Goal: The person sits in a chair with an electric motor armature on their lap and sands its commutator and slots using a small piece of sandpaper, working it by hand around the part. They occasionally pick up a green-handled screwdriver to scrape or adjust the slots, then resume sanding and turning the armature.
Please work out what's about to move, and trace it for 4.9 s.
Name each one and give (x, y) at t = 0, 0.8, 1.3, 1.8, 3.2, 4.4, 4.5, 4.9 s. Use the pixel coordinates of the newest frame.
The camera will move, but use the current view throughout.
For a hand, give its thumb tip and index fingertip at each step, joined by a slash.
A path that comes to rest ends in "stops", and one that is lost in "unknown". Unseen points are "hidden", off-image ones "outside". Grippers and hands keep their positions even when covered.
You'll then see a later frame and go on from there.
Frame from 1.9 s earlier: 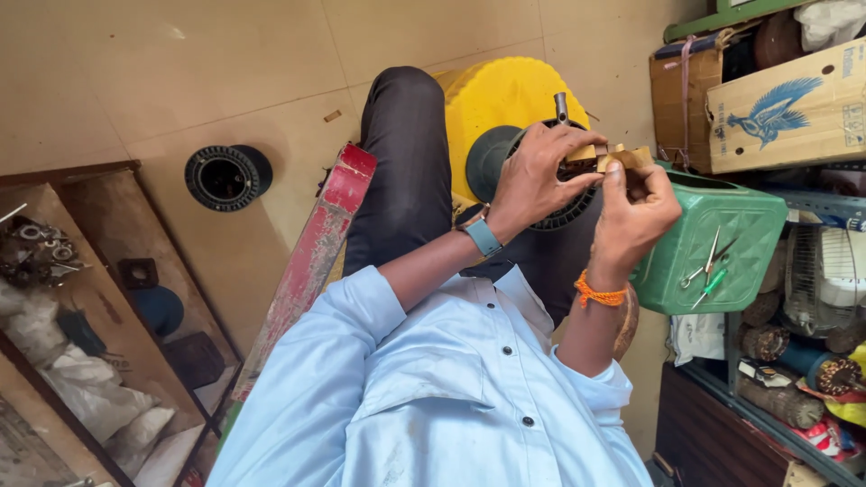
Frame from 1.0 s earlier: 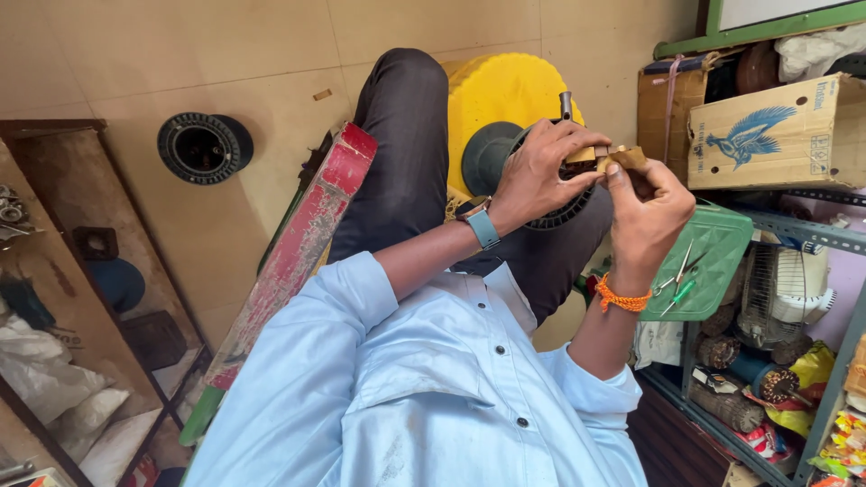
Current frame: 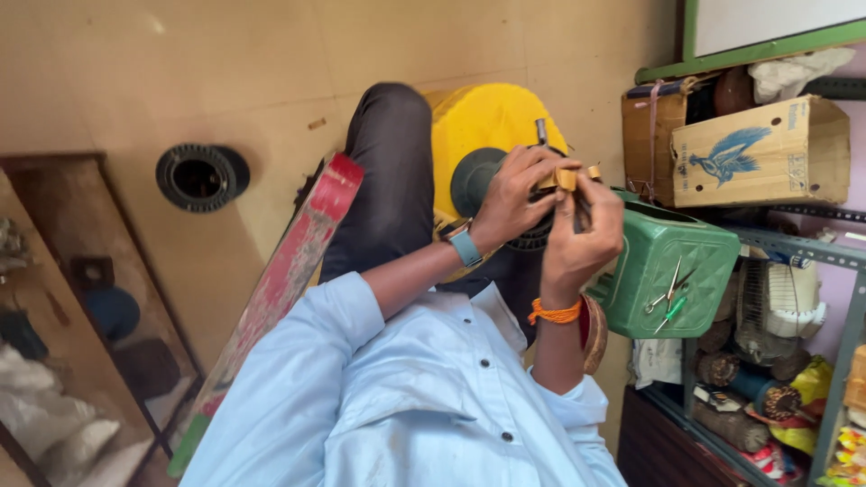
green-handled screwdriver: (671, 314) (671, 314) (671, 314) (671, 314) (671, 314) hidden hidden (543, 240)
small tan piece of sandpaper: (567, 179) (585, 181) (571, 175) (574, 173) (554, 167) (562, 165) stops
left hand: (564, 196)/(574, 162) (569, 193)/(577, 159) (564, 194)/(576, 156) (564, 191)/(571, 158) (561, 195)/(559, 169) (555, 195)/(558, 162) stops
right hand: (565, 188)/(582, 178) (583, 187)/(599, 181) (578, 187)/(588, 180) (579, 184)/(589, 177) (645, 319)/(635, 316) unknown

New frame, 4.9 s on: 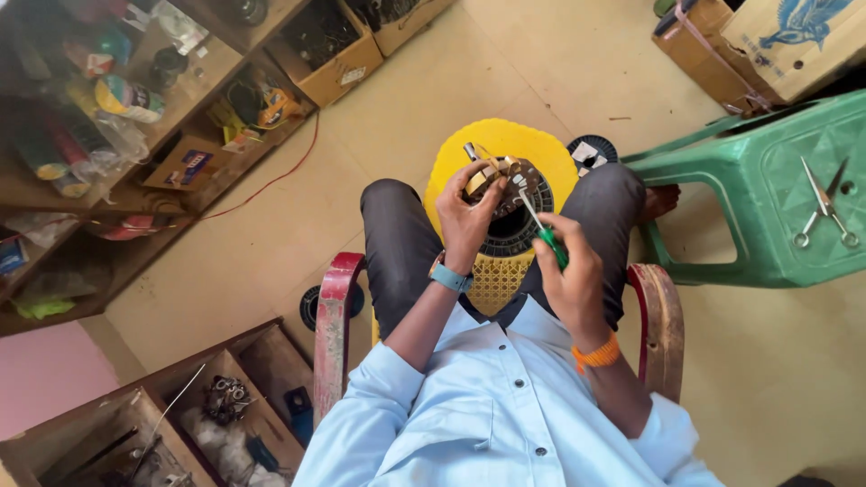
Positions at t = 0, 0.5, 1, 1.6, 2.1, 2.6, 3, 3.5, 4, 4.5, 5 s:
green-handled screwdriver: (544, 233) (532, 220) (524, 206) (507, 186) (528, 216) (520, 206) (516, 203) (509, 201) (509, 201) (519, 200) (507, 206)
small tan piece of sandpaper: (492, 164) (492, 162) (492, 165) (500, 170) (493, 167) (488, 162) (488, 160) (490, 159) (502, 148) stops
right hand: (540, 241)/(549, 217) (522, 217)/(527, 201) (521, 203)/(520, 194) (520, 189)/(526, 181) (547, 215)/(534, 197) (532, 207)/(522, 195) (526, 199)/(507, 193) (513, 198)/(500, 193) (517, 197)/(503, 189) (522, 201)/(518, 188) (497, 204)/(504, 193)

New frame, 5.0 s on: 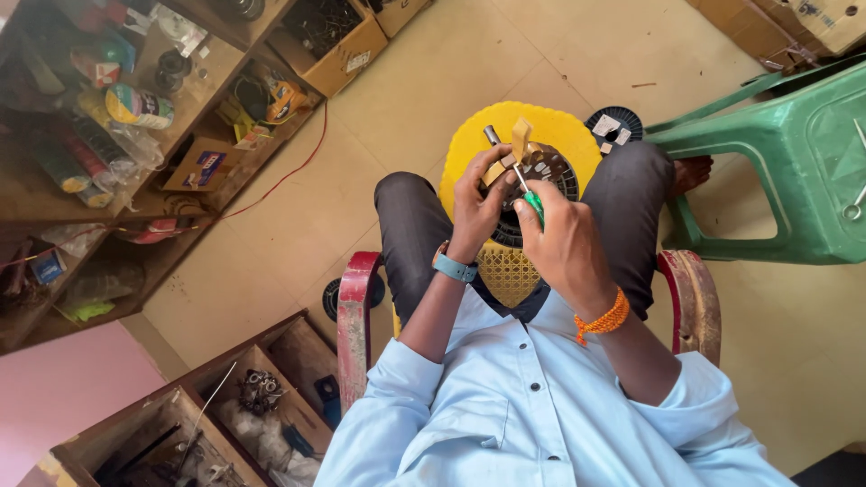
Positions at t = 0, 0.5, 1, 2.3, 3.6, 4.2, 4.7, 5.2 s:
round slotted motor armature with shaft: (524, 170) (520, 173) (524, 173) (529, 171) (529, 167) (527, 170) (529, 174) (541, 165)
green-handled screwdriver: (529, 198) (533, 194) (535, 192) (543, 204) (527, 183) (654, 213) (798, 194) outside
small tan piece of sandpaper: (521, 138) (500, 155) (506, 153) (514, 148) (494, 143) (487, 157) (498, 158) (537, 142)
left hand: (513, 175)/(507, 149) (522, 188)/(501, 151) (515, 178)/(503, 162) (515, 175)/(505, 159) (519, 171)/(508, 152) (503, 168)/(489, 137) (517, 175)/(486, 121) (524, 186)/(481, 132)
right hand: (519, 199)/(525, 186) (533, 199)/(532, 177) (538, 197)/(535, 180) (547, 209)/(543, 193) (536, 188)/(530, 179) (672, 216)/(650, 195) (783, 196)/(807, 181) outside

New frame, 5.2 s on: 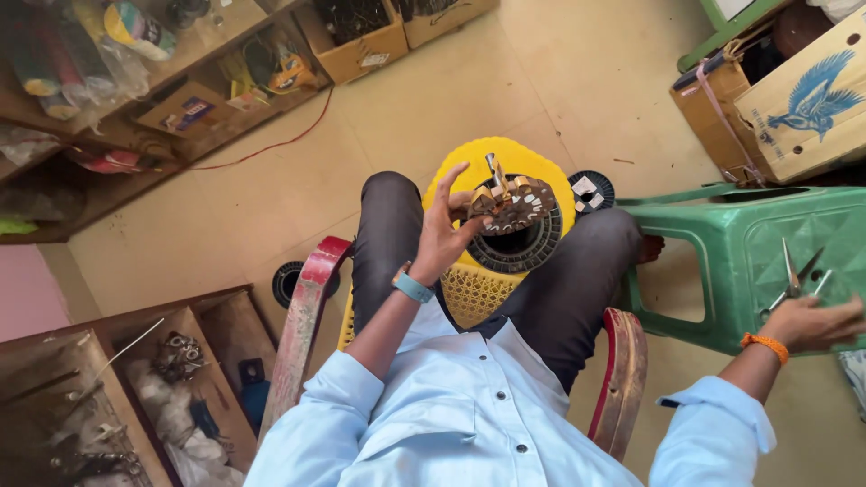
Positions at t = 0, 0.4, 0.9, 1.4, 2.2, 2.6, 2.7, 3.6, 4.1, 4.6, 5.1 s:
round slotted motor armature with shaft: (511, 206) (506, 211) (501, 216) (505, 211) (504, 211) (507, 211) (504, 211) (502, 208) (499, 211) stops
green-handled screwdriver: (816, 291) (796, 307) stops
small tan piece of sandpaper: (501, 184) (501, 184) (501, 190) (518, 191) (506, 179) (508, 195) (516, 189) (503, 184) (504, 186) stops
left hand: (492, 220)/(466, 161) (489, 212)/(486, 141) (514, 205)/(506, 127) (518, 205)/(504, 139) (514, 204)/(501, 153) (509, 206)/(495, 139) (509, 206)/(492, 134) (510, 206)/(489, 127) (506, 207)/(487, 129) (504, 206)/(485, 129) (501, 207)/(490, 136)
right hand: (818, 283)/(854, 269) (676, 206)/(666, 192) (530, 178)/(543, 144) (553, 189)/(565, 157) (545, 186)/(527, 175) (537, 198)/(535, 187) (534, 203)/(537, 191) (517, 207)/(523, 210) (521, 216)/(526, 215) (506, 211)/(512, 217) (569, 238)/(573, 245)

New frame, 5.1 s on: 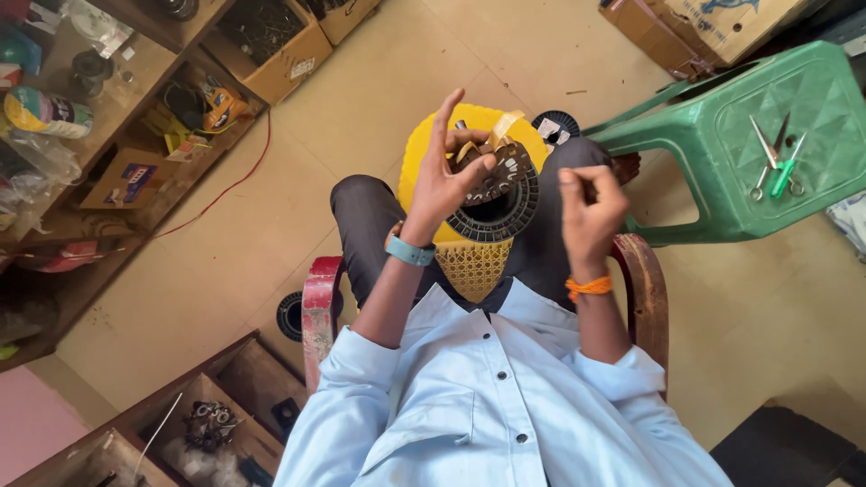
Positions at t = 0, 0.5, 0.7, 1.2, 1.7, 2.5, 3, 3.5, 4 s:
small tan piece of sandpaper: (503, 129) (503, 129) (503, 129) (490, 146) stops
left hand: (493, 161)/(461, 93) (501, 139)/(495, 81) (475, 146)/(476, 109) (476, 153)/(473, 120) (492, 156)/(489, 123) (483, 156)/(481, 135) (501, 167)/(481, 109) (497, 167)/(470, 120) (494, 174)/(462, 121)
right hand: (567, 171)/(573, 177) (588, 200)/(589, 206) (548, 176)/(550, 172) (504, 142)/(496, 133) (508, 159)/(509, 151) (501, 170)/(511, 175) (498, 169)/(508, 175) (521, 173)/(530, 171) (628, 194)/(623, 199)

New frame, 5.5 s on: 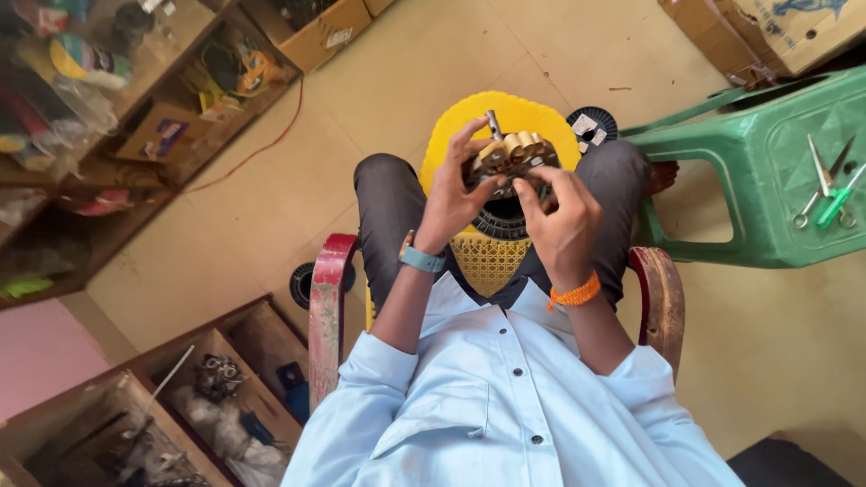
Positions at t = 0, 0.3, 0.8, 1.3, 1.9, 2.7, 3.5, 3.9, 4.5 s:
left hand: (498, 178)/(478, 119) (500, 174)/(475, 115) (505, 173)/(477, 114) (513, 181)/(490, 118) (515, 160)/(501, 120) (504, 168)/(484, 119) (505, 168)/(499, 128) (508, 166)/(498, 127) (466, 130)/(468, 116)
right hand: (521, 183)/(534, 175) (515, 168)/(525, 168) (522, 160)/(529, 164) (524, 166)/(532, 160) (521, 166)/(528, 170) (587, 224)/(593, 223) (549, 252)/(547, 254) (549, 237)/(547, 235) (587, 160)/(580, 156)

